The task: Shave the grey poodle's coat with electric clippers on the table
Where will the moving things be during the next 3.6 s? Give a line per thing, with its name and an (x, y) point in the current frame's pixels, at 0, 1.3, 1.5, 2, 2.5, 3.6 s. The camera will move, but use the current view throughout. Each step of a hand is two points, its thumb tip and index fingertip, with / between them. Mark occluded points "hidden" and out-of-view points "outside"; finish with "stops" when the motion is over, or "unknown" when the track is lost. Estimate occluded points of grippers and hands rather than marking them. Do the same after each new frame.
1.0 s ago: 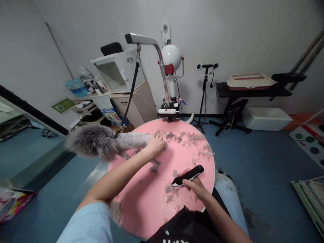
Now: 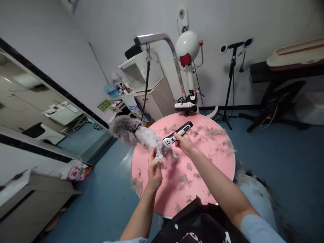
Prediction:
black and white electric clipper: (178, 134) (161, 145) (163, 146) (163, 145) (191, 166) (190, 171)
left hand: (159, 161)/(162, 161) (141, 166)/(144, 167) (140, 164)/(143, 167) (140, 163)/(143, 166) (152, 147)/(156, 147) unknown
right hand: (172, 133)/(176, 135) (155, 150)/(159, 153) (157, 150)/(158, 152) (155, 154)/(156, 148) (188, 163)/(189, 163) (188, 166)/(188, 168)

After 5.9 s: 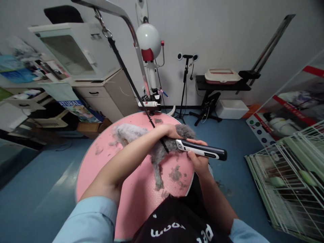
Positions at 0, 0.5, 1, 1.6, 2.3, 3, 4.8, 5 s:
black and white electric clipper: (201, 150) (191, 152) (201, 153) (199, 155) (188, 158) (177, 170) (182, 180) (180, 183)
grey poodle: hidden hidden (156, 144) (154, 145) (154, 144) (155, 144) hidden (149, 145)
right hand: (186, 151)/(191, 142) (182, 154)/(187, 144) (187, 156)/(193, 147) (183, 157)/(189, 148) (178, 162)/(181, 153) (170, 173)/(169, 163) (182, 172)/(176, 175) (180, 174)/(174, 177)

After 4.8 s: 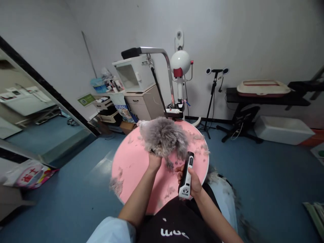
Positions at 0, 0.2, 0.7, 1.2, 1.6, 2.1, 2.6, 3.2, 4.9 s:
black and white electric clipper: (187, 175) (184, 177) (182, 172) (185, 137) (190, 121) (193, 122) (185, 119) (180, 119) (185, 169)
grey poodle: hidden (163, 135) (169, 133) (168, 131) (166, 133) (166, 134) (163, 135) (160, 135) (172, 138)
right hand: (187, 167)/(183, 170) (185, 168)/(180, 171) (181, 166)/(175, 168) (178, 133)/(178, 131) (177, 125)/(179, 124) (181, 128)/(181, 127) (174, 126)/(175, 125) (171, 128)/(172, 128) (180, 161)/(178, 167)

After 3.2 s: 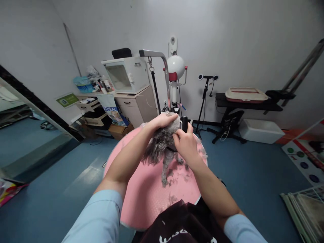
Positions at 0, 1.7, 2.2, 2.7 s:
black and white electric clipper: (184, 127) (193, 177) (202, 187) (221, 184)
grey poodle: (163, 143) (174, 146) (175, 147) hidden
left hand: (178, 117)/(174, 122) (190, 142)/(191, 143) (193, 141)/(196, 140) unknown
right hand: (175, 136)/(176, 136) (182, 169)/(181, 175) (189, 183)/(190, 173) (212, 181)/(209, 181)

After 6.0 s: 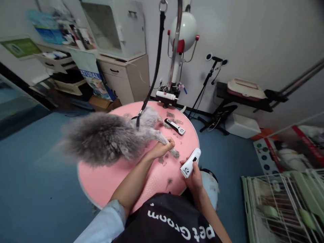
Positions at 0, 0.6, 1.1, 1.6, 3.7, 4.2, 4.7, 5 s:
white electric clipper: (191, 163) (201, 168) (196, 165) (191, 166) (181, 181) (209, 183) (207, 184) (204, 184)
grey poodle: (119, 135) (112, 150) (105, 137) (112, 137) hidden hidden (97, 157) (94, 152)
left hand: (175, 142)/(171, 147) (173, 144)/(173, 153) (168, 138)/(167, 148) (170, 140)/(169, 150) unknown
right hand: (192, 161)/(187, 159) (189, 167)/(195, 160) (184, 166)/(190, 156) (179, 164)/(188, 158) (181, 186)/(174, 181) (198, 181)/(199, 174) (195, 181)/(200, 172) (192, 180)/(199, 172)

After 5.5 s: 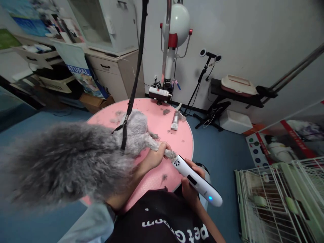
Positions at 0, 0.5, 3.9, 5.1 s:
white electric clipper: (196, 180) (190, 180) (178, 165) (155, 148)
grey poodle: (89, 159) (85, 162) (113, 144) (94, 131)
left hand: (165, 144)/(169, 153) (162, 143)/(165, 153) (152, 159)/(148, 168) (137, 156)/(136, 163)
right hand: (184, 175)/(193, 170) (176, 176)/(186, 169) (170, 170)/(171, 162) (145, 151)/(144, 149)

